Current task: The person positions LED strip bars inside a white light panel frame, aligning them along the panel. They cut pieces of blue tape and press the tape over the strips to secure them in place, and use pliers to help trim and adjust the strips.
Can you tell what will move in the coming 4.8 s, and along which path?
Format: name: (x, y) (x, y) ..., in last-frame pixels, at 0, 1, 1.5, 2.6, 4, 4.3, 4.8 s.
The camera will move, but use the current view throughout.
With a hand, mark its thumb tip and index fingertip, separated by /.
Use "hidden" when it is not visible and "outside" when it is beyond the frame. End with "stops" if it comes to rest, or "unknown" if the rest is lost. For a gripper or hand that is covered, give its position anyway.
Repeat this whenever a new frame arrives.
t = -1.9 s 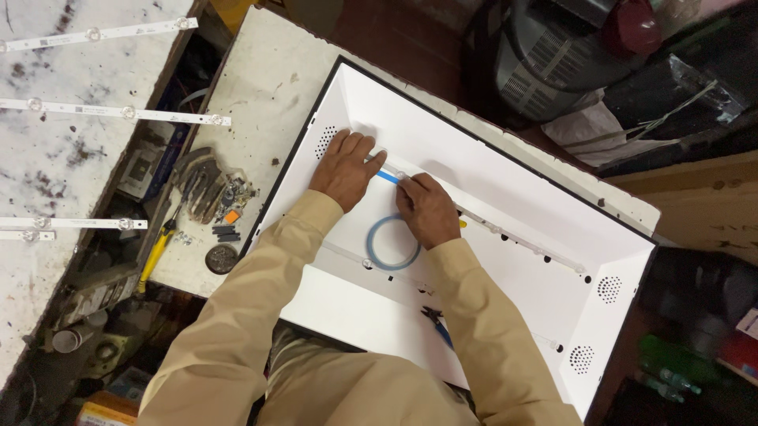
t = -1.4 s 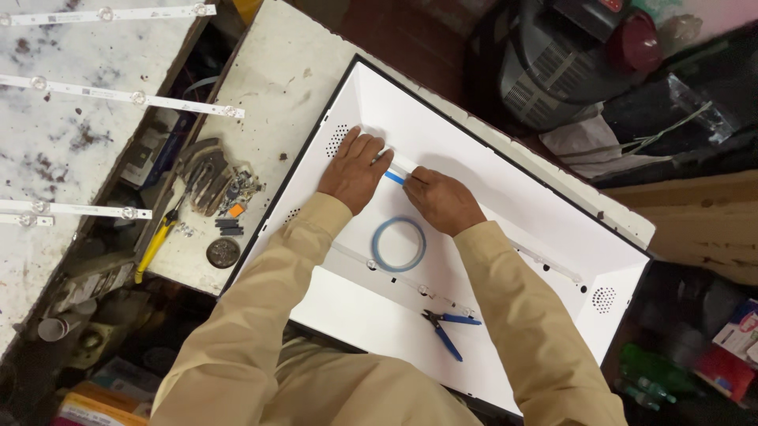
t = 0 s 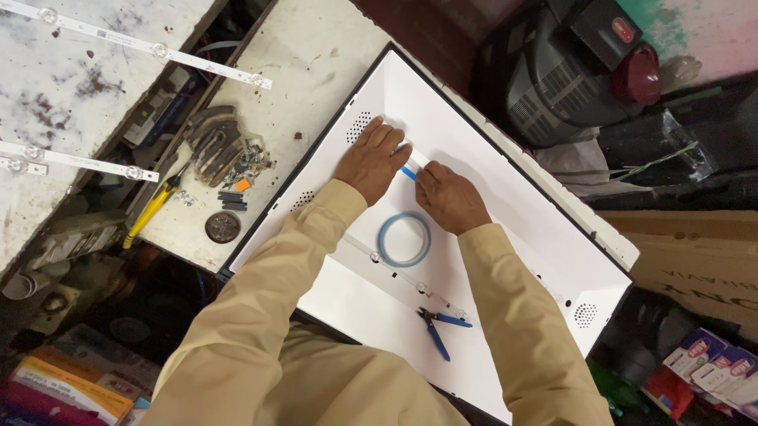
right hand: (419, 184)/(421, 180) (422, 199)/(419, 188) (422, 197)/(419, 185) (418, 182)/(418, 176) (420, 184)/(419, 177) (416, 183)/(419, 179) (426, 176)/(429, 169)

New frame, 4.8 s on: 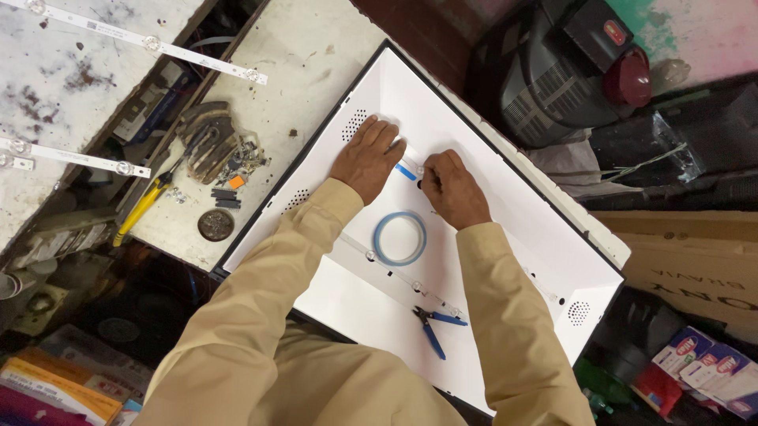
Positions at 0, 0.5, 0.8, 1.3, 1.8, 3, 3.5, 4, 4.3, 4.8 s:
left hand: (402, 148)/(415, 127) (402, 149)/(414, 129) (403, 148)/(415, 128) (401, 149)/(415, 130) (403, 150)/(416, 130) (389, 170)/(411, 159) (400, 171)/(415, 161) (402, 170)/(416, 162) (415, 189)/(421, 179) (463, 227)/(470, 219)
right hand: (421, 173)/(424, 166) (414, 184)/(417, 181) (412, 181)/(414, 176) (422, 178)/(420, 167) (415, 183)/(416, 180) (587, 414)/(593, 414) (543, 292)/(547, 288) (539, 290)/(537, 284) (516, 273)/(521, 265) (515, 282)/(523, 269)

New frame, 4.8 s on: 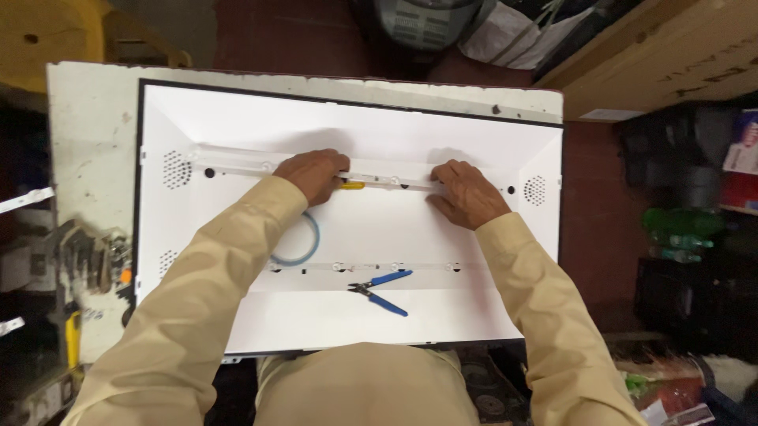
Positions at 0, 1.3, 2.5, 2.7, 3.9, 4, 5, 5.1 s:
white LED strip bar: (362, 178) (370, 186) (370, 210) (373, 209) (369, 174) stops
left hand: (340, 181)/(346, 168) (451, 193)/(460, 189) (464, 207)/(473, 197) (464, 207)/(471, 198) (300, 173)/(307, 160) (299, 172)/(306, 160) (284, 170)/(292, 159) (285, 168)/(293, 160)
right hand: (435, 197)/(435, 180) (504, 195)/(509, 190) (498, 202)/(514, 191) (502, 204)/(515, 187) (507, 187)/(508, 175) (507, 188)/(508, 174) (501, 184)/(501, 170) (502, 182)/(502, 170)

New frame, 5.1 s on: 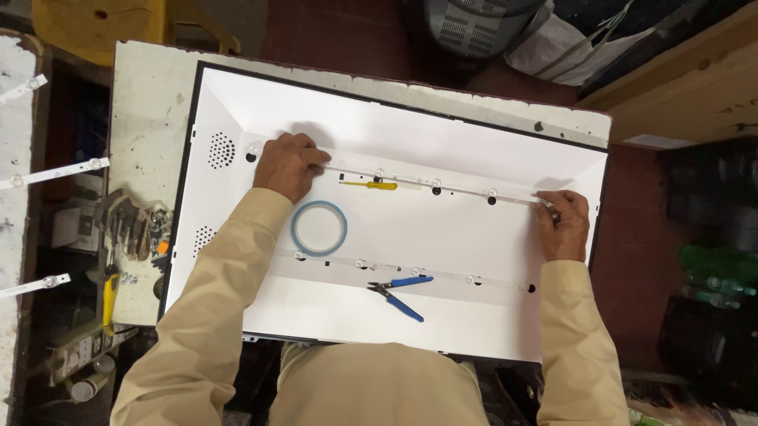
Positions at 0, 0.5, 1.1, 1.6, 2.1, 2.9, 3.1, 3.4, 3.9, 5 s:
white LED strip bar: (404, 179) (402, 175) (394, 174) (412, 153) (428, 173) (398, 178) (399, 180) (399, 181) (403, 182) (395, 183)
small yellow screwdriver: (372, 185) (372, 185) (372, 185) (372, 185) (389, 255) (369, 221) (369, 221) (369, 221) (369, 221) (373, 195)
left hand: (323, 164)/(332, 156) (322, 162)/(334, 152) (314, 159)/(325, 135) (340, 212)/(345, 188) (378, 251)/(380, 246) (255, 156)/(258, 130) (261, 153)/(264, 138) (262, 152)/(263, 142) (262, 152)/(263, 146) (257, 148)/(257, 141)
right hand: (537, 202)/(538, 189) (528, 198)/(532, 183) (439, 183)/(433, 166) (461, 181)/(458, 164) (467, 195)/(466, 179) (445, 194)/(440, 178) (447, 196)/(442, 181) (446, 197)/(445, 178) (503, 201)/(502, 184) (383, 190)/(382, 179)

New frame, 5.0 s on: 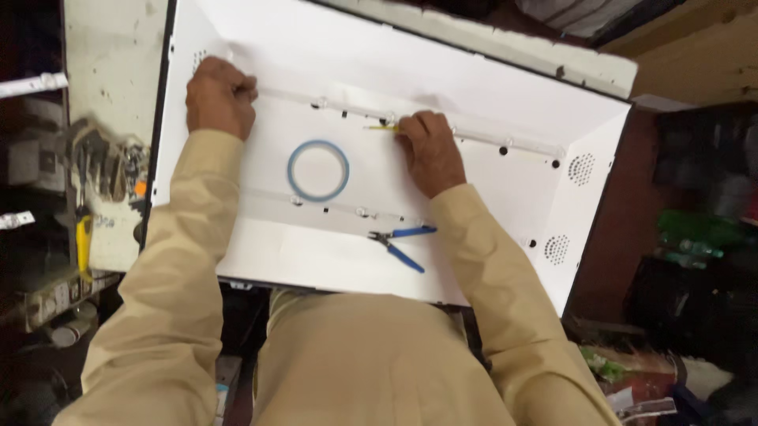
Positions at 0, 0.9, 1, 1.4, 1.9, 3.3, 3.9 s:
small yellow screwdriver: (390, 128) (388, 129) (388, 129) hidden hidden (375, 245) (375, 245)
left hand: (249, 69)/(250, 61) (247, 78)/(249, 68) (245, 79)/(248, 69) (249, 76)/(255, 71) (248, 76)/(254, 71) (253, 72)/(256, 65) (249, 80)/(255, 75)
right hand: (393, 128)/(393, 115) (374, 137)/(368, 124) (374, 133)/(373, 124) (380, 137)/(370, 120) (363, 246)/(361, 226) (478, 143)/(480, 127) (543, 157)/(544, 142)

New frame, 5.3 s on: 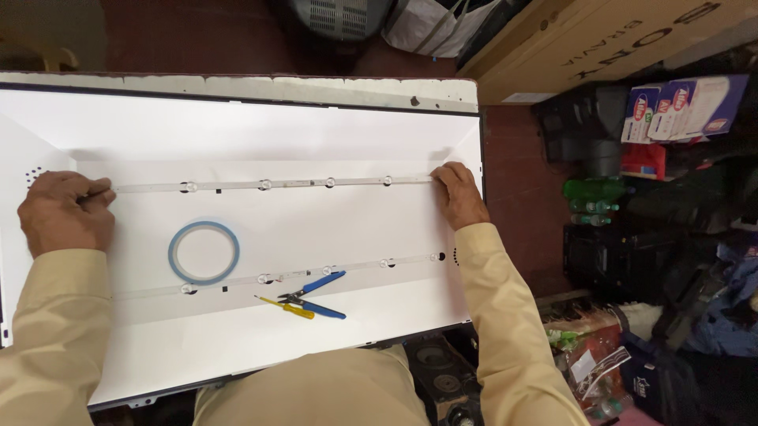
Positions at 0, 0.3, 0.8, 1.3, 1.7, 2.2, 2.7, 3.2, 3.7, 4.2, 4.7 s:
left hand: (103, 183)/(110, 179) (103, 183)/(107, 178) (106, 182)/(111, 178) (117, 176)/(117, 170) (103, 182)/(111, 171) (108, 181)/(107, 180) (103, 180)/(107, 177) (103, 183)/(109, 176) (105, 176)/(106, 169) (98, 170)/(106, 165) (99, 177)/(103, 161)
right hand: (433, 176)/(429, 167) (430, 177)/(427, 169) (431, 178)/(425, 169) (435, 182)/(458, 129) (438, 184)/(454, 137) (436, 173)/(445, 142) (440, 177)/(430, 168) (439, 178)/(434, 169) (427, 181)/(426, 171) stops

